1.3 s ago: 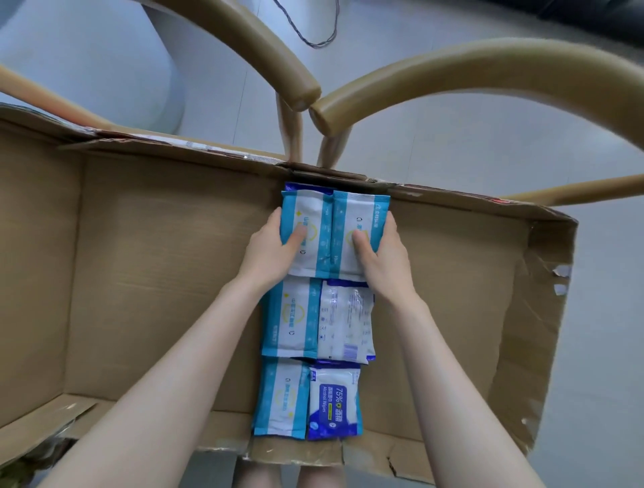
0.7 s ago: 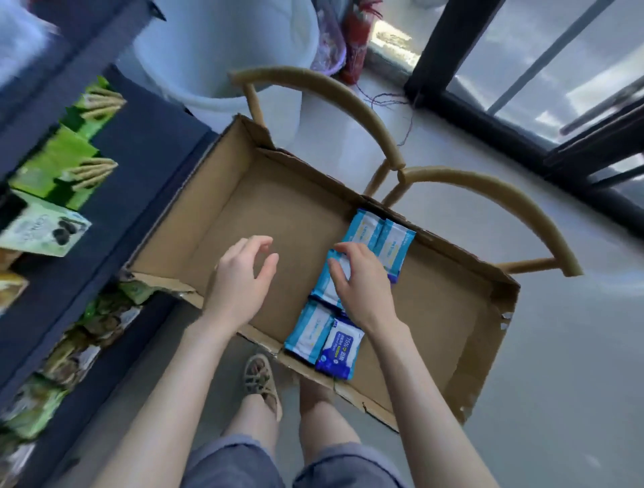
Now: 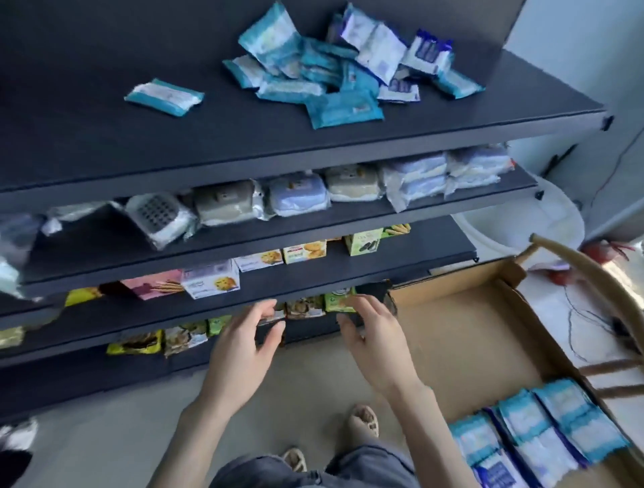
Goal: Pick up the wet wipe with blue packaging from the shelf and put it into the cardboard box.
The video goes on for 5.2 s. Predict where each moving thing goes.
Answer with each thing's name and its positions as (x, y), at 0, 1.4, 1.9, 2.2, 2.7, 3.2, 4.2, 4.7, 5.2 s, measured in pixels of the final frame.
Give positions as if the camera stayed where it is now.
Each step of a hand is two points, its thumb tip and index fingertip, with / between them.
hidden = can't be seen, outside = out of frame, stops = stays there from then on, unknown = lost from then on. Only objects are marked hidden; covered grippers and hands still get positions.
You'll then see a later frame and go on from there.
teal and white wet wipe packs: (164, 97) (182, 71) (182, 59) (225, 31) (252, 35) (247, 48) outside (194, 87) (356, 295)
teal and white wet wipe packs: (247, 70) (222, 61) (230, 32) (295, 28) (297, 41) (280, 39) outside (270, 99) (426, 344)
left hand: (283, 324)/(279, 300) (201, 83)/(171, 65) (203, 72)/(192, 70) (244, 41)/(239, 37) (267, 47)/(246, 32) (267, 63)/(261, 51) outside (211, 82)/(211, 71) (374, 283)/(381, 266)
right hand: (341, 311)/(339, 301) (231, 72)/(242, 75) (235, 49)/(242, 46) (297, 36)/(305, 42) (301, 42)/(314, 52) (281, 44)/(288, 46) outside (266, 111)/(285, 86) (436, 329)/(448, 322)

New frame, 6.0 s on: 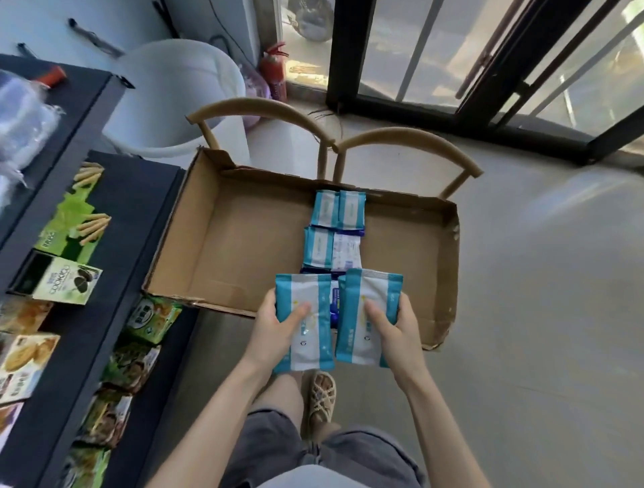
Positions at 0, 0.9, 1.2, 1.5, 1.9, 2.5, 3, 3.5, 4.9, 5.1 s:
teal and white wet wipe packs: (304, 321) (313, 288) stops
teal and white wet wipe packs: (368, 317) (340, 288) stops
left hand: (308, 302)/(302, 291) (317, 284)/(311, 279) (317, 287)/(305, 277) (313, 286)/(307, 276) (290, 273)/(288, 269) (63, 459)/(55, 441) outside outside outside outside
right hand: (367, 301)/(372, 291) (336, 281)/(341, 278) (335, 284)/(354, 280) (335, 283)/(351, 277) (330, 275)/(335, 270) (123, 388)/(121, 369) outside outside outside outside

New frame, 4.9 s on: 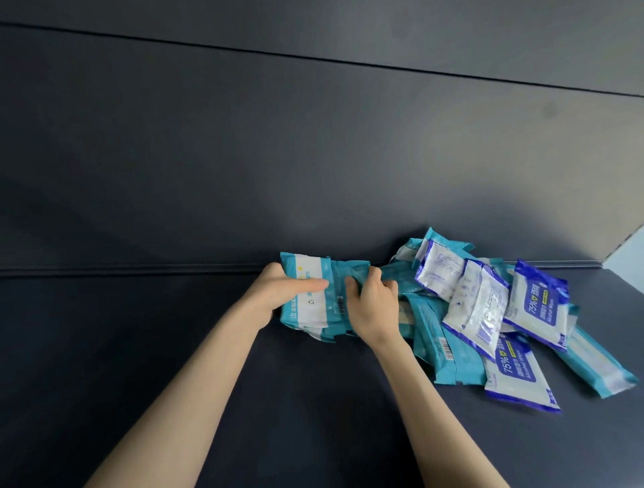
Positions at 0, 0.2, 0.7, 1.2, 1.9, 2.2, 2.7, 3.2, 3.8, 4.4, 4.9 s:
teal and white wet wipe packs: (306, 292) (314, 295) (285, 303) (275, 349) (261, 384) (249, 395) outside hidden hidden outside outside
teal wet wipe packs with barcode: (349, 292) (348, 294) (323, 288) (321, 318) (315, 347) (326, 363) outside hidden hidden hidden outside
left hand: (328, 287)/(322, 281) (332, 288)/(329, 273) (306, 296)/(299, 271) (290, 328)/(287, 301) (275, 350)/(267, 330) (266, 353)/(248, 332) outside unknown
right hand: (352, 273)/(361, 283) (347, 278)/(351, 282) (313, 274)/(323, 262) (312, 305)/(311, 302) (305, 321)/(321, 319) (316, 330)/(333, 306) outside unknown

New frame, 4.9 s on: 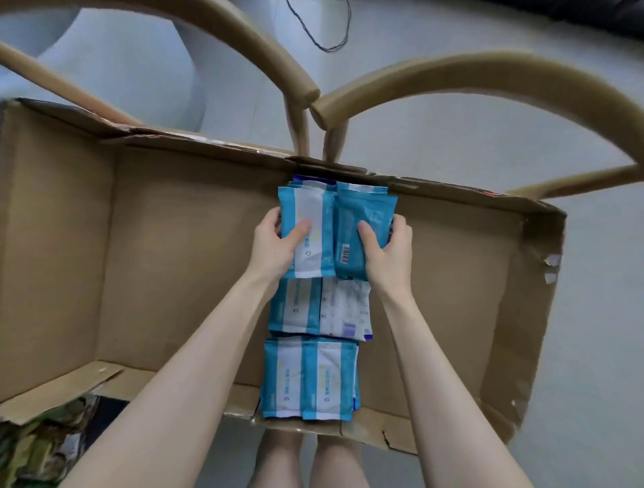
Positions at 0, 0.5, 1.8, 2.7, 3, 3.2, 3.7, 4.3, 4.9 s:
left hand: (309, 220)/(301, 211) (311, 205)/(306, 190) unknown
right hand: (362, 220)/(372, 218) (357, 208)/(383, 189) unknown

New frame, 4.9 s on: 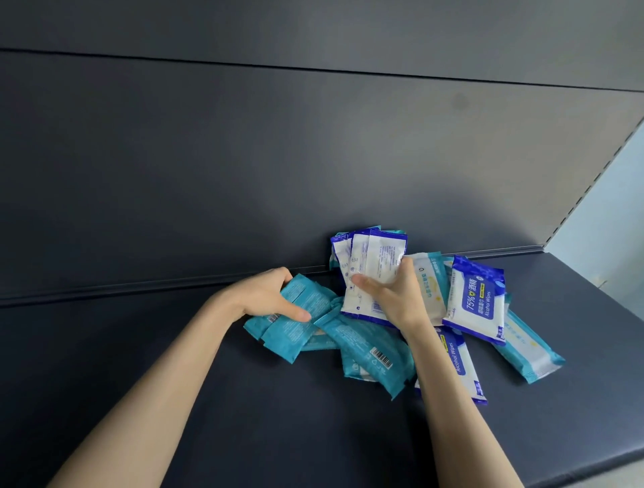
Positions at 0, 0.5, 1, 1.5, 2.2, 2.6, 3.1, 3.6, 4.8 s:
teal wet wipe packs: (296, 317) (226, 308) outside hidden hidden outside outside outside outside
white and blue wet wipe packs: (373, 276) (363, 279) outside hidden hidden outside outside outside outside
white and blue wet wipe pack: (342, 257) (327, 264) outside hidden hidden hidden hidden hidden hidden
left hand: (310, 320)/(299, 296) (248, 305)/(242, 275) outside unknown
right hand: (353, 277)/(380, 266) (354, 269)/(365, 257) outside unknown

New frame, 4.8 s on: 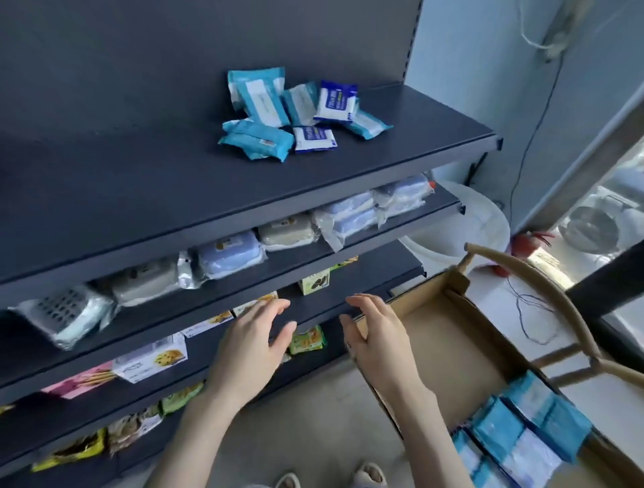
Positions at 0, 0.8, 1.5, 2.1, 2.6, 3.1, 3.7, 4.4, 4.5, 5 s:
teal wet wipe packs with barcode: (258, 140) (270, 139) (253, 153) (264, 132) (253, 102) (282, 246) (498, 459) (502, 469) (490, 465) (455, 463)
dark blue alcohol wipe packs: (314, 138) (308, 132) (303, 141) (328, 114) (314, 96) (351, 256) outside outside outside outside
left hand: (293, 318)/(291, 297) (267, 125)/(259, 106) (263, 130)/(234, 136) (275, 114)/(238, 93) (251, 79)/(245, 74) (289, 225)/(289, 214) (529, 445)/(523, 427) (525, 455)/(515, 444) (510, 452)/(498, 440) (469, 454)/(458, 432)
right hand: (343, 313)/(345, 297) (302, 120)/(308, 115) (291, 132)/(318, 100) (321, 107)/(341, 97) (306, 93)/(312, 78) (343, 248)/(355, 236) outside outside outside (502, 486)/outside

